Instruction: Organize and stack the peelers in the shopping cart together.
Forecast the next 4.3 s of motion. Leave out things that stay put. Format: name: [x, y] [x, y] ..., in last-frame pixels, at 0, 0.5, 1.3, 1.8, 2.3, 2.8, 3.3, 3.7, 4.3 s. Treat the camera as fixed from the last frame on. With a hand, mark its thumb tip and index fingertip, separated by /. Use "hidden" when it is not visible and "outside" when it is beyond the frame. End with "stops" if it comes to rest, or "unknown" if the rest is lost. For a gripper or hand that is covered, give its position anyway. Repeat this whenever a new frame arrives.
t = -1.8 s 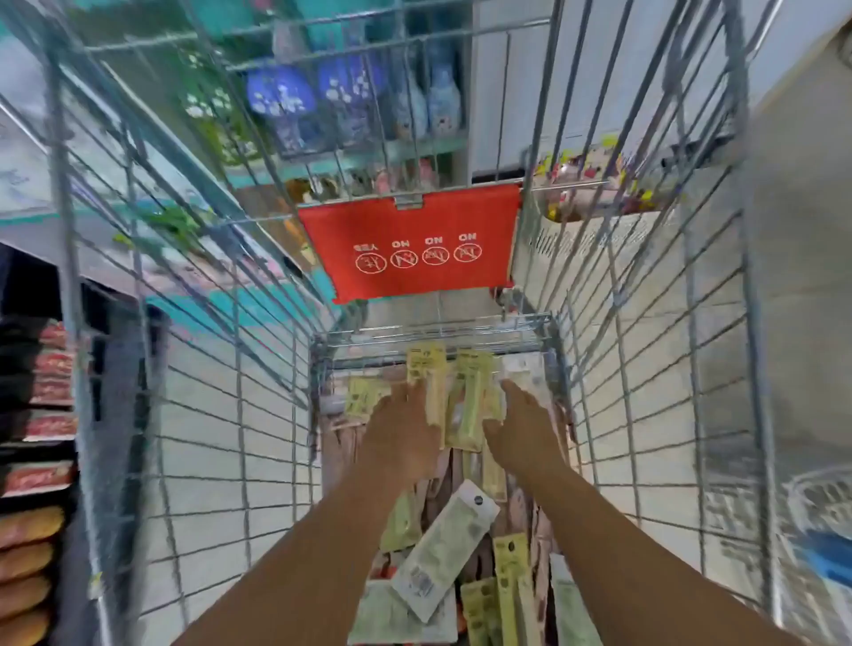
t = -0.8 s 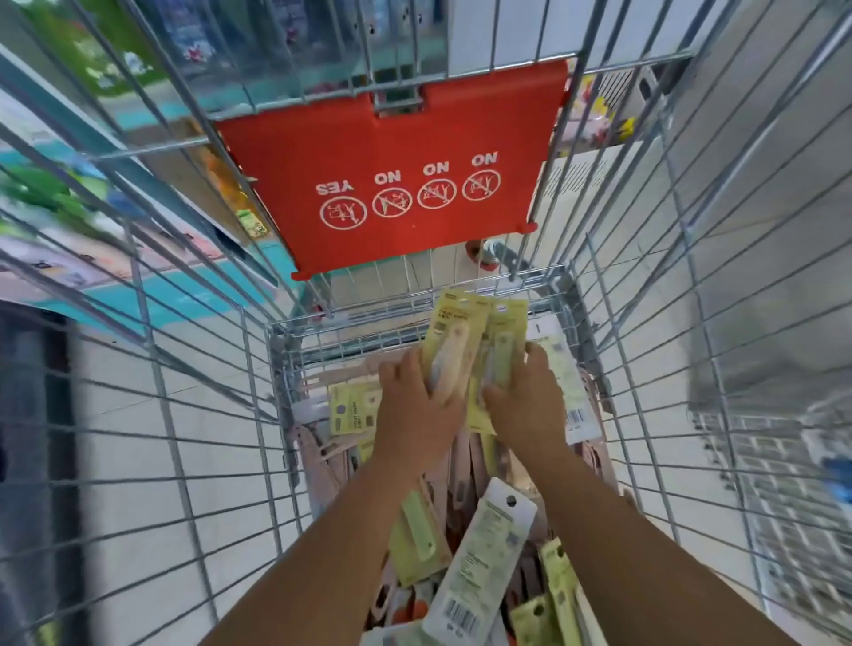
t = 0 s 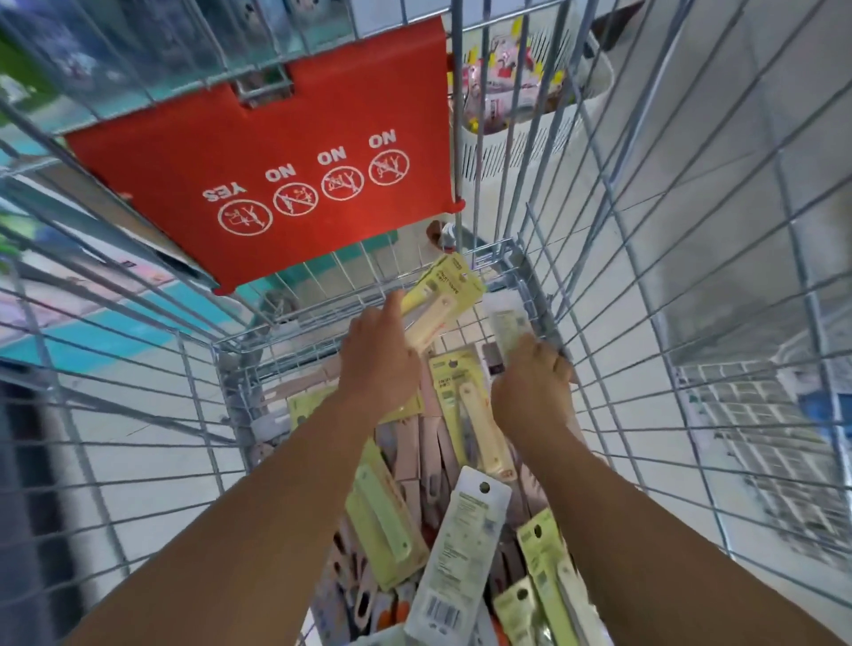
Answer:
beige peeler on yellow card: [437, 304] [470, 301] [460, 281] [460, 281] [460, 281] [460, 281] hidden hidden hidden
beige peeler on yellow card with white back: [513, 336] [511, 345] [460, 310] [460, 310] [460, 310] [460, 310] [460, 310] hidden hidden
beige peeler on yellow card: [326, 405] [326, 405] [326, 405] [363, 412] [353, 380] [388, 383] [376, 334] [432, 301] [480, 294]
beige peeler on yellow card: [473, 413] [473, 413] [473, 413] [459, 419] [459, 418] [461, 410] [471, 330] [468, 326] [474, 341]
left hand: [406, 344]/[402, 289] [427, 335]/[436, 273] [383, 371]/[385, 315] [362, 416]/[352, 383] [343, 392]/[328, 357] [378, 398]/[362, 356] [366, 348]/[348, 321] [413, 319]/[401, 282] [461, 316]/[468, 268]
right hand: [510, 382]/[534, 336] [533, 359]/[545, 316] [465, 366]/[470, 336] [471, 429]/[489, 394] [482, 422]/[487, 402] [468, 417]/[483, 387] [497, 332]/[490, 325] [482, 338]/[487, 276] [503, 331]/[516, 260]

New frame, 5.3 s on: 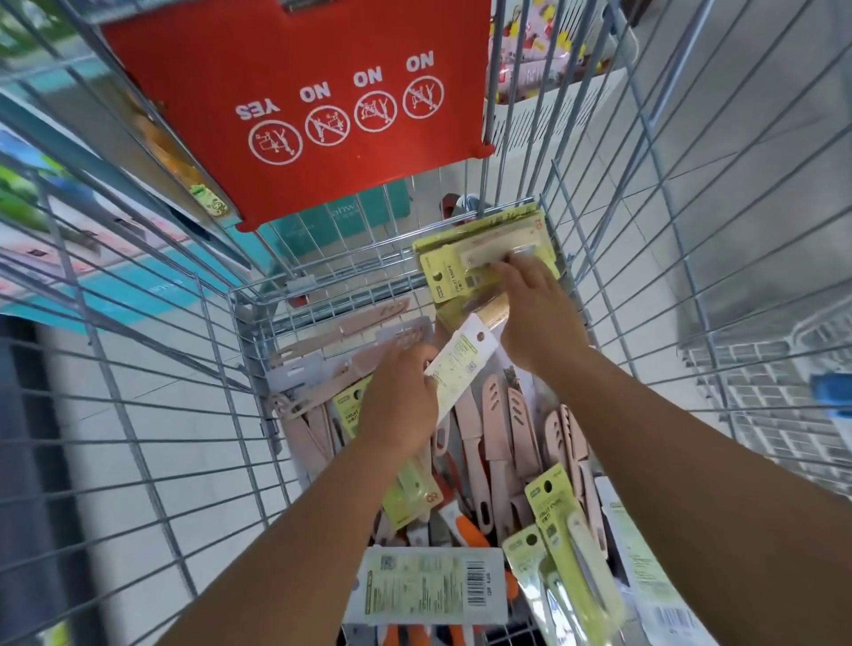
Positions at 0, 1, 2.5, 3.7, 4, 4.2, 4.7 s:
beige peeler on yellow card: [486, 256] hidden [501, 287] stops
green peeler on yellow card with white back: [457, 366] [481, 248] [487, 254] stops
bunch of pink knives: hidden hidden [354, 485] [402, 416] [392, 420] [394, 424] [378, 428]
bunch of pink knives: [495, 446] [495, 446] [424, 390] [481, 433] [465, 410] [469, 410] [459, 413]
left hand: [428, 368]/[434, 345] [446, 319]/[472, 239] [333, 353]/[337, 299] [397, 440]/[391, 437] [411, 461]/[381, 413] [406, 473]/[381, 436] [372, 471]/[353, 442]
right hand: [516, 317]/[494, 253] [504, 289]/[506, 220] [439, 398]/[426, 363] [490, 427]/[495, 432] [465, 442]/[485, 417] [466, 454]/[505, 423] [468, 465]/[488, 445]

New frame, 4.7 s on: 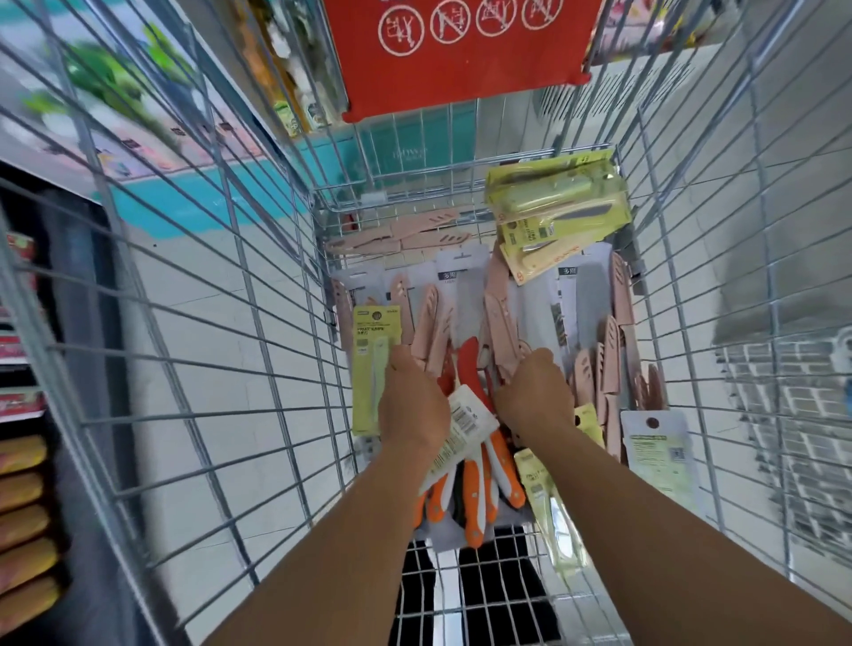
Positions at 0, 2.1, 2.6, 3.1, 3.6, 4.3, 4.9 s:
green peeler on yellow card: [374, 370] [374, 370] [374, 370] [414, 352] [412, 345] [435, 308] [492, 318]
bunch of pink knives: [429, 333] [369, 227] [385, 221] [395, 225] stops
bunch of pink knives: [503, 336] [390, 214] [407, 211] [421, 215] [421, 215] [421, 215] hidden
left hand: [419, 367]/[404, 341] [411, 234]/[407, 231] [397, 294]/[365, 255] [422, 364]/[407, 322] [397, 351]/[369, 345] [434, 330]/[398, 301] [505, 339]/[472, 309]
right hand: [504, 382]/[525, 369] [426, 221]/[395, 206] [426, 255]/[398, 216] [444, 345]/[446, 345] [459, 330]/[491, 305] [515, 316]/[543, 286] [578, 368]/[606, 319]

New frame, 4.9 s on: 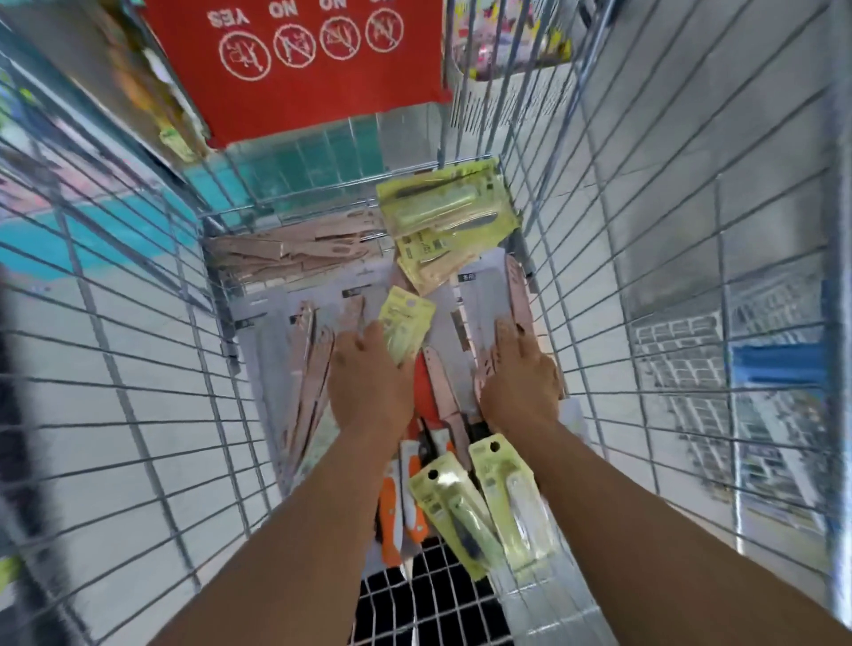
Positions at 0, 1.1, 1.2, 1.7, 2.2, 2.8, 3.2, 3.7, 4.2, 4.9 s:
green peeler on yellow card: [402, 330] [388, 348] [392, 347] [396, 359] [410, 399] [390, 296] [429, 186] [454, 178] [438, 194] [438, 194]
peeler on yellow card with white back: [317, 446] [317, 446] [317, 446] [317, 446] [317, 446] [317, 446] [317, 446] [317, 446] [317, 446] [317, 394]
white peeler on yellow card: [514, 503] [514, 503] [514, 503] [514, 503] [493, 493] [458, 328] [462, 213] [458, 201] [446, 215] [446, 215]
bunch of pink knives: [493, 366] [450, 392] [451, 391] [466, 393] stops
left hand: [407, 351]/[373, 324] [390, 386]/[368, 340] [380, 389]/[361, 351] [380, 406]/[345, 342] [395, 449]/[361, 393] [369, 341]/[351, 305] [384, 209]/[378, 186] [403, 198]/[415, 173] [350, 308]/[329, 260] [309, 416]/[310, 401]
right hand: [485, 369]/[506, 319] [478, 404]/[466, 365] [477, 413]/[472, 365] [534, 441]/[516, 416] [472, 473]/[485, 419] [508, 294]/[501, 309] [502, 206]/[493, 202] [486, 207]/[493, 182] [434, 275]/[450, 237] [442, 460]/[422, 427]

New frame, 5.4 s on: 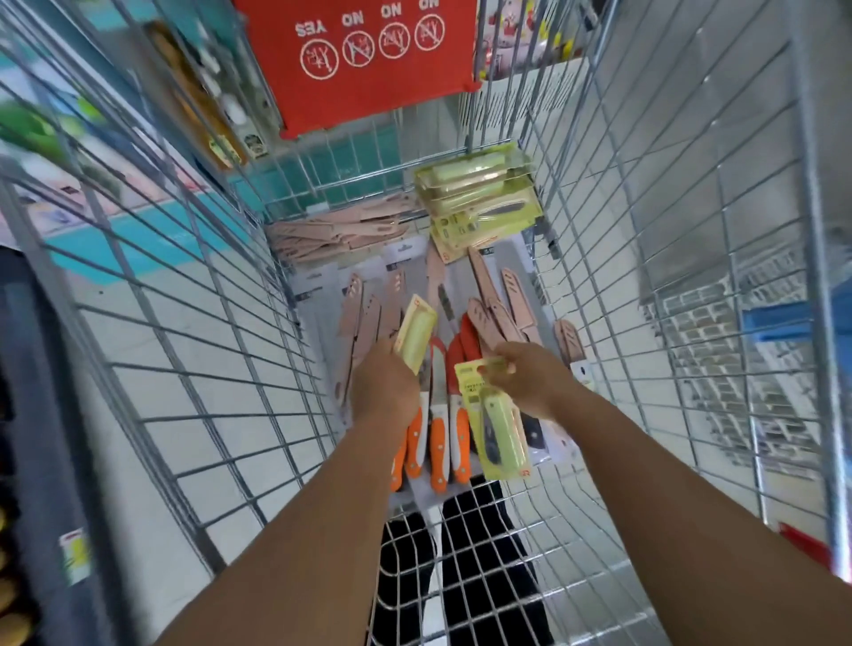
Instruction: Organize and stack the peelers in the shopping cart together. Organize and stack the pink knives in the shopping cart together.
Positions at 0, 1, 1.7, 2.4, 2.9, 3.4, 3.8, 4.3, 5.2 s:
peeler on yellow card with white back: [414, 336] [395, 209] [478, 152] [474, 169] [474, 169] hidden hidden hidden hidden
metal-bladed peeler on yellow-green card: [494, 418] [482, 154] [504, 138] [473, 156] [473, 156] hidden hidden hidden hidden
bunch of pink knives: [369, 317] [369, 317] [369, 317] [369, 317] [369, 317] [376, 312] [372, 317] [341, 275] [307, 226]
left hand: [388, 354]/[395, 352] [370, 200]/[381, 202] [471, 153]/[462, 120] [421, 269]/[427, 206] [377, 374]/[348, 336] [376, 351]/[354, 349] [374, 359]/[365, 364] [374, 296]/[374, 291] [352, 235]/[352, 224]
right hand: [485, 364]/[483, 363] [507, 140]/[508, 143] [499, 137]/[493, 136] [483, 231]/[488, 198] [435, 344]/[435, 319] [415, 307]/[436, 294] [428, 312]/[441, 299] [371, 285]/[368, 291] [352, 233]/[339, 230]

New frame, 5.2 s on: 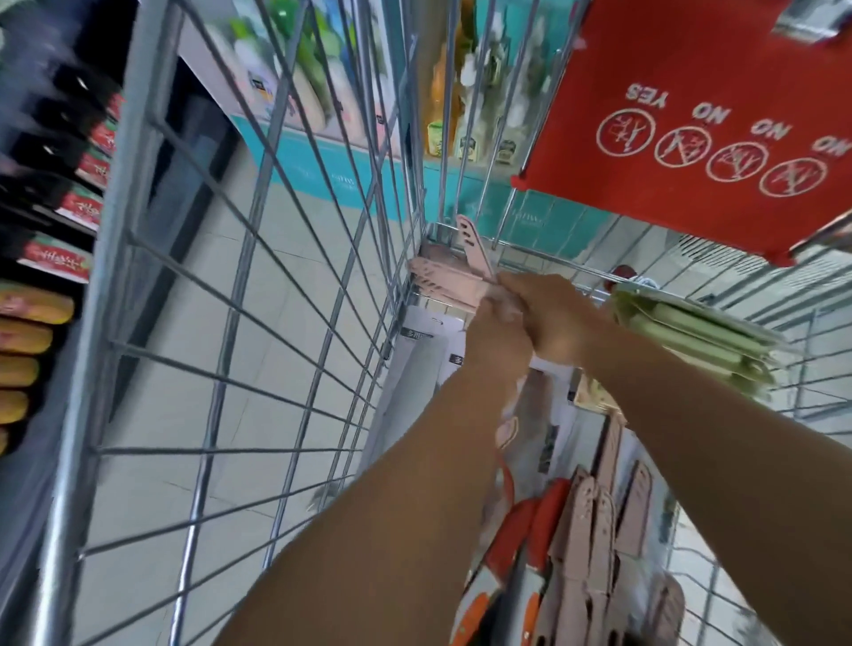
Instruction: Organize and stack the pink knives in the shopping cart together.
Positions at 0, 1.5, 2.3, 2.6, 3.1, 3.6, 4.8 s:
bunch of pink knives: [466, 273] [488, 296] [488, 296] [488, 296] [488, 296] [488, 296] hidden
pink knife with sheath: hidden [471, 449] [461, 439] [489, 434] [507, 441] [530, 451] [460, 287]
bunch of pink knives: [583, 546] [583, 546] [599, 566] [594, 561] [613, 542] [617, 473] [473, 272]
left hand: [504, 314]/[509, 298] [449, 486]/[444, 444] [441, 454]/[441, 457] [474, 469]/[461, 464] [481, 457]/[472, 485] [509, 478]/[516, 499] [498, 336]/[475, 294]
right hand: [504, 310]/[493, 296] [500, 475]/[491, 407] [565, 592]/[607, 557] [577, 576]/[609, 537] [580, 556]/[602, 553] [561, 476]/[558, 466] [497, 309]/[492, 280]

